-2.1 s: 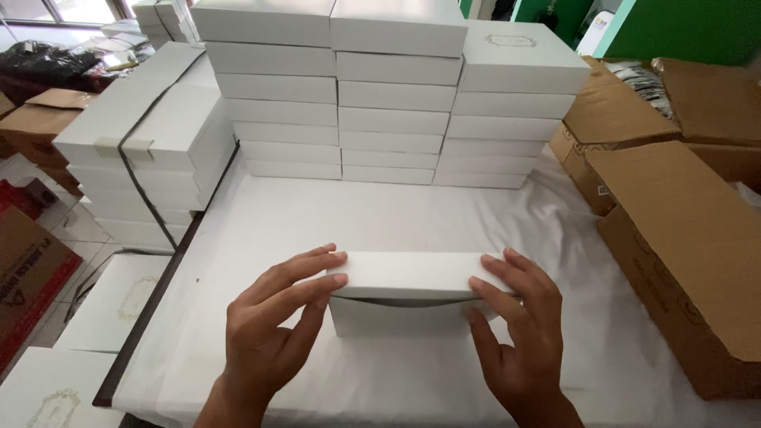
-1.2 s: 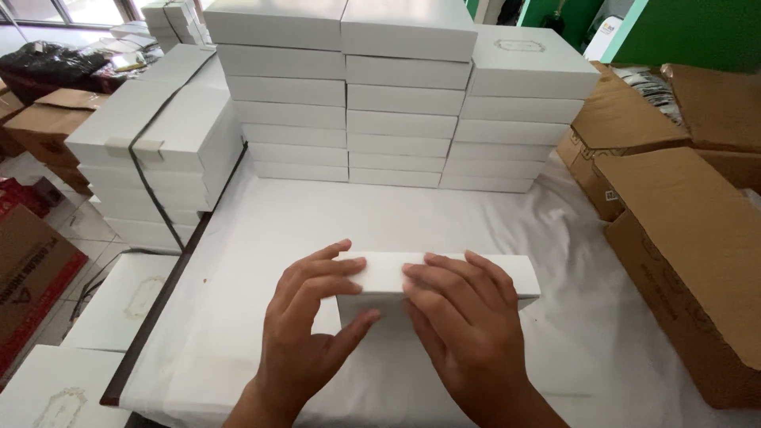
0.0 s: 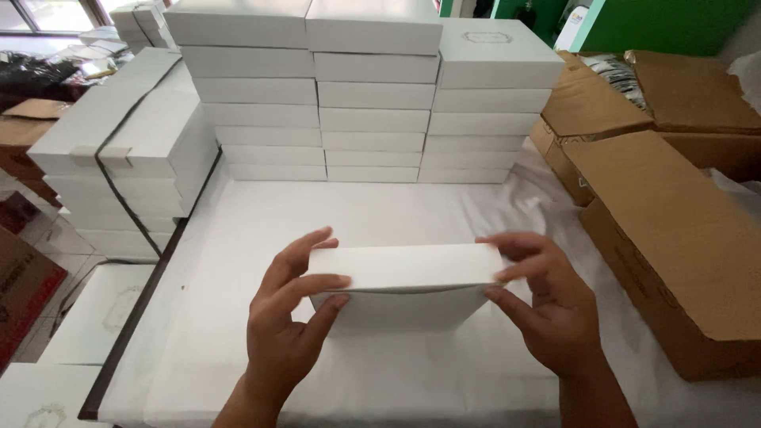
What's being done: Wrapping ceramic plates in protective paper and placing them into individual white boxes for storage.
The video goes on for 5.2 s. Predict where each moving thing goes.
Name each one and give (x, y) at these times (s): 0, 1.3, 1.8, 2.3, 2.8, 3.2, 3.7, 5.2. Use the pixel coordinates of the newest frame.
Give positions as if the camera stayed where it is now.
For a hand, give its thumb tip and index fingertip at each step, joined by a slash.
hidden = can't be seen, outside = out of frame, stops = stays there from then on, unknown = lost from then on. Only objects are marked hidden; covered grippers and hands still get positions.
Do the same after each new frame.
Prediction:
white box with gold emblem: (404, 283) (412, 312) (396, 279) (378, 281) (475, 151) outside (510, 17) (491, 26)
left hand: (342, 291)/(342, 285) (347, 312)/(372, 302) (365, 335)/(350, 287) (312, 318)/(316, 298) (330, 274)/(339, 247) (336, 284)/(324, 281) (333, 291)/(320, 291) (332, 296)/(321, 294)
right hand: (489, 290)/(505, 280) (486, 311)/(479, 297) (527, 301)/(472, 263) (446, 308)/(447, 281) (502, 224)/(516, 193) outside outside/(543, 20) (480, 37)/(524, 21)

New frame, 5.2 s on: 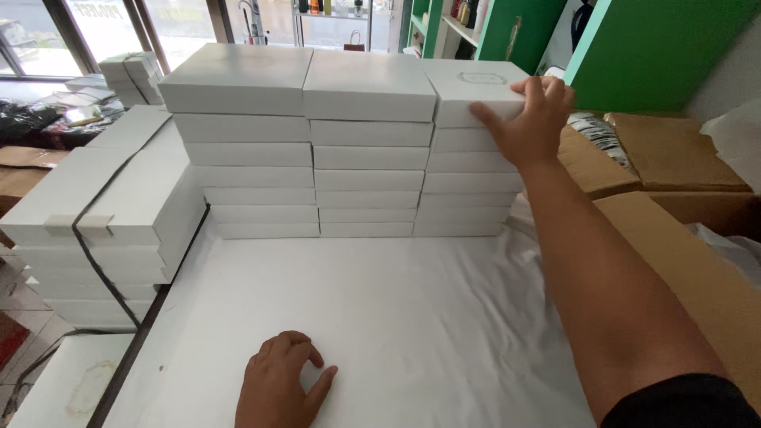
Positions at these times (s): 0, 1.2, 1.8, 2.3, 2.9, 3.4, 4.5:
white box with gold emblem: outside outside outside outside outside (171, 409) (353, 309)
left hand: (331, 371)/(319, 369) (340, 379)/(324, 374) outside outside unknown
right hand: (476, 106)/(516, 92) (428, 161)/(463, 102) (376, 329)/(404, 336) (375, 332)/(401, 340) (361, 347)/(390, 349) (355, 348)/(383, 347) (392, 296)/(396, 293)

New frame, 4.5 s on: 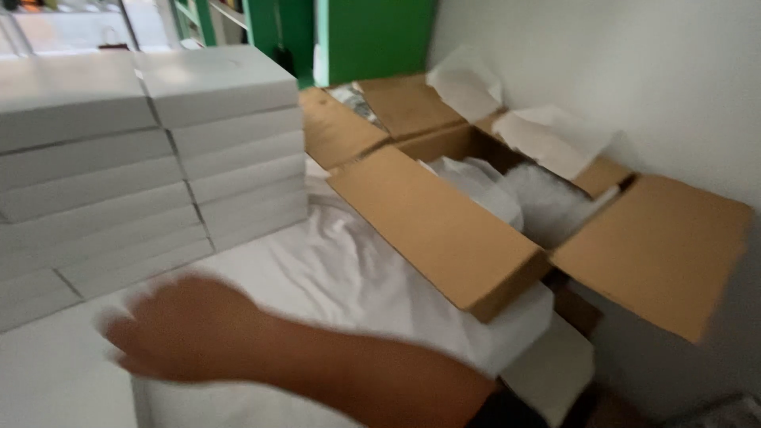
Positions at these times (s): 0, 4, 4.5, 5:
blue floral ceramic plate: hidden (496, 162) (485, 155) (502, 123)
blue floral ceramic plate: hidden (503, 170) (492, 164) (512, 137)
right hand: (124, 345)/(139, 337) (518, 176)/(518, 162) (502, 168)/(505, 153) (523, 134)/(543, 109)

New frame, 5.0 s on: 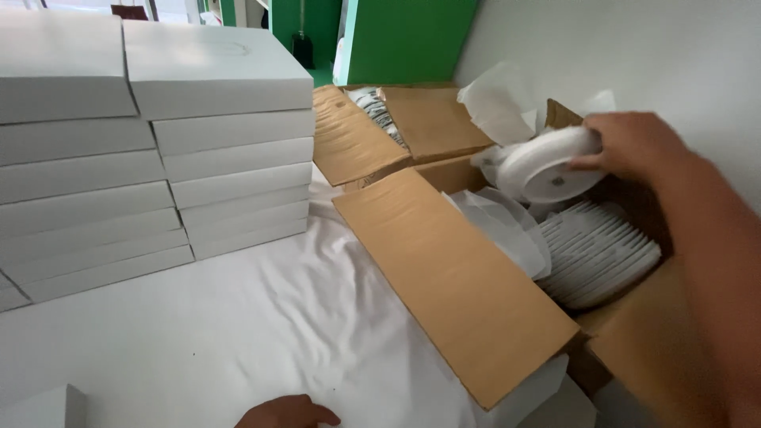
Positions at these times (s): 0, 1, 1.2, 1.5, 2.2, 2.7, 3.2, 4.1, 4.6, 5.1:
blue floral ceramic plate: (547, 157) (289, 260) (150, 423) outside outside outside outside outside outside (209, 417)
blue floral ceramic plate: (553, 172) (312, 284) (177, 427) outside outside outside stops
white protective paper sheet: (497, 159) (300, 192) (184, 356) (174, 402) (211, 416) outside outside hidden hidden hidden
right hand: (566, 171)/(592, 147) (390, 284)/(442, 258) outside outside outside outside outside (473, 188)/(480, 213) (258, 361)/(283, 375) (271, 328)/(297, 353)

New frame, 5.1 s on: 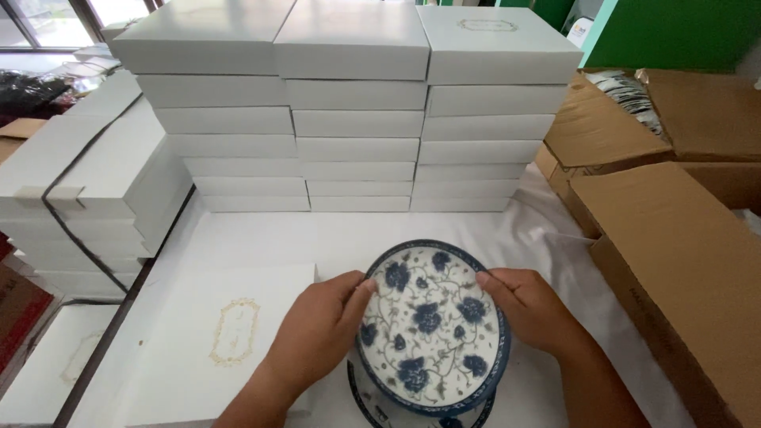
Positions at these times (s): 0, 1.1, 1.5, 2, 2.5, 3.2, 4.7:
blue floral ceramic plate: (430, 323) (512, 241) (505, 253) (510, 258) stops
white protective paper sheet: hidden (407, 322) (416, 333) (426, 321) (433, 337) (420, 358) (422, 363)
left hand: (372, 283)/(356, 311) (356, 292)/(345, 302) (356, 288)/(344, 294) (377, 283)/(386, 278) (386, 364)/(393, 363) outside outside/(388, 375)
right hand: (479, 277)/(497, 307) (560, 250)/(555, 240) (549, 257)/(541, 266) (450, 302)/(468, 234) (502, 349)/(488, 333) outside/(492, 384) (456, 305)/(470, 277)

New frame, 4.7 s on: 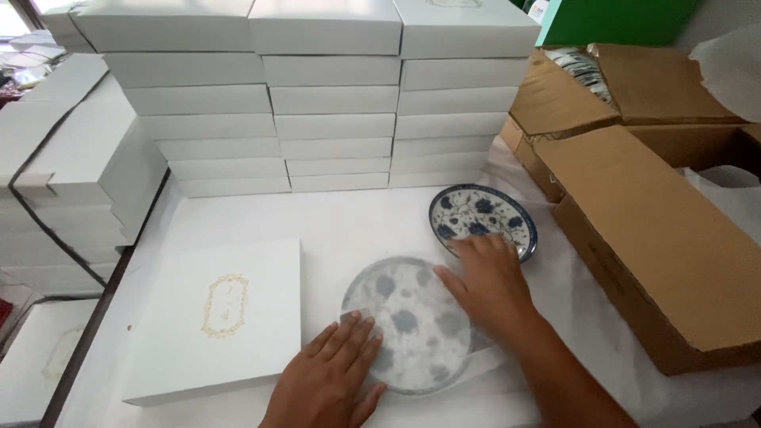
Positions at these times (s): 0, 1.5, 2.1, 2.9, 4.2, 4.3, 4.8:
blue floral ceramic plate: (482, 222) (482, 222) (483, 227) (428, 291) (412, 322) (413, 323) (474, 294)
blue floral ceramic plate: (407, 325) (407, 325) (407, 325) (407, 325) (411, 330) (412, 330) (472, 301)
white protective paper sheet: (410, 323) (416, 326) (410, 326) (410, 374) hidden hidden hidden
left hand: (385, 386)/(379, 336) (385, 386)/(371, 341) (401, 419)/(391, 368) (379, 405)/(402, 392) (394, 398)/(383, 357) (370, 393)/(377, 357) (387, 378)/(375, 344)
right hand: (438, 269)/(449, 244) (435, 267)/(461, 277) (519, 241)/(527, 235) (490, 293)/(481, 281) (465, 293)/(467, 305) (460, 310)/(468, 321) (519, 296)/(514, 292)

